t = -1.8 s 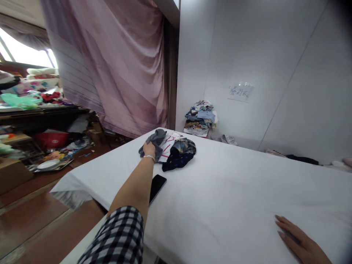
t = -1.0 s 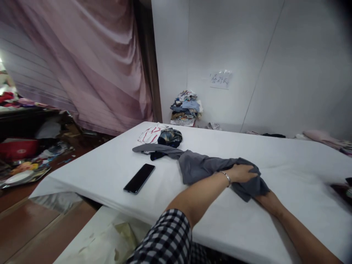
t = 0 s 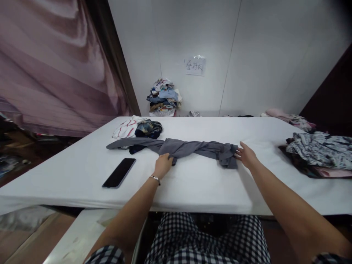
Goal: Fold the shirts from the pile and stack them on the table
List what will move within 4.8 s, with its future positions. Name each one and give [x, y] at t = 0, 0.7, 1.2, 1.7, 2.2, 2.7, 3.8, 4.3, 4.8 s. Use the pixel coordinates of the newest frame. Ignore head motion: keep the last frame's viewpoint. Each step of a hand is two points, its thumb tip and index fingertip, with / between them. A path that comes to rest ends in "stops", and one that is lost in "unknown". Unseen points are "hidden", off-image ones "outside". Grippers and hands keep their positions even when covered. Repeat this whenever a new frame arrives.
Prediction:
gray long-sleeved shirt: [184, 149] [182, 156] [180, 158] [185, 160] [189, 160] [188, 159] [213, 148] [217, 132] [218, 146]
left hand: [171, 158]/[171, 160] [183, 157]/[183, 152] [168, 159]/[163, 154] [187, 147]/[187, 142] [194, 162]/[195, 152] [164, 141]/[166, 143] [184, 158]/[190, 153] [197, 103]/[201, 103] [208, 138]/[210, 137]
right hand: [238, 142]/[235, 143] [201, 150]/[197, 154] [187, 174]/[183, 170] [196, 164]/[197, 149] [215, 156]/[215, 152] [215, 148]/[211, 148] [254, 146]/[250, 143] [262, 146]/[261, 142] [237, 151]/[238, 151]

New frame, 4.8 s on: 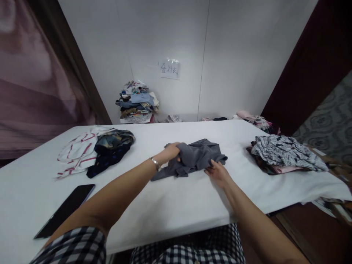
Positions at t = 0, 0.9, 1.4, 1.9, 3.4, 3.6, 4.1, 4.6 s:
gray long-sleeved shirt: [194, 157] [207, 173] [205, 171] [211, 131] [206, 152] [208, 153] [201, 162] [204, 152]
right hand: [212, 160]/[213, 159] [225, 171]/[213, 162] [236, 161]/[226, 151] [236, 126]/[236, 125] [258, 159]/[253, 158] [270, 159]/[266, 156] [292, 166]/[284, 161] [249, 121]/[245, 121]

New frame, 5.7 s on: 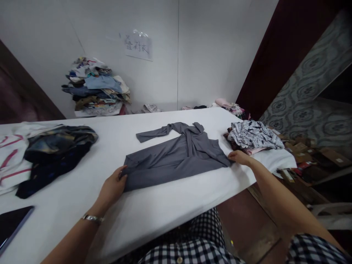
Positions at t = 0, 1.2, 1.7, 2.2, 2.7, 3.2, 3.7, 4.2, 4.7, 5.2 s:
right hand: [226, 157]/[228, 159] [230, 167]/[226, 165] [218, 156]/[218, 159] [218, 157]/[218, 162] [214, 151]/[213, 149] [196, 142]/[197, 143] [181, 179]/[179, 182] [187, 183]/[182, 177] [207, 172]/[199, 168] [217, 162]/[211, 158]

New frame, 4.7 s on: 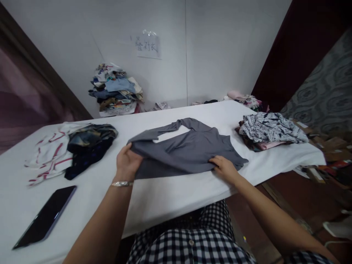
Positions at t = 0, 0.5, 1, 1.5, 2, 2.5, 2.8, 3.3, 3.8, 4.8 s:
left hand: [134, 141]/[135, 138] [139, 170]/[136, 163] unknown
right hand: [215, 166]/[208, 162] [226, 156]/[220, 152] [233, 152]/[229, 149] [219, 150]/[218, 147] [217, 156]/[213, 155] [216, 155]/[212, 154] [224, 147]/[220, 146] [229, 158]/[224, 158] [232, 161]/[226, 161] [223, 153]/[224, 157]

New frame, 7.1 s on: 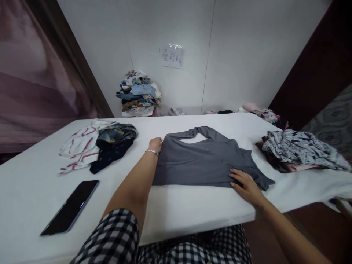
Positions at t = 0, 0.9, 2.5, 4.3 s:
gray long-sleeved shirt: [203, 161] [204, 162] [201, 164] [209, 168]
left hand: [167, 138]/[165, 138] [174, 138]/[175, 138] [179, 147]/[173, 143] [172, 163]/[176, 164]
right hand: [232, 183]/[229, 176] [232, 182]/[229, 176] [180, 129]/[180, 129] outside

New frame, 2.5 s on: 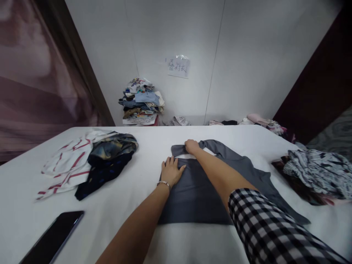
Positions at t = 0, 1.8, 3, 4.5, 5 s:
gray long-sleeved shirt: [212, 187] [232, 206] [212, 193] stops
left hand: [185, 165]/[178, 159] [177, 187]/[182, 188] unknown
right hand: [186, 143]/[186, 143] outside [258, 194]/[255, 192] [259, 168]/[257, 173] [264, 183]/[258, 179]

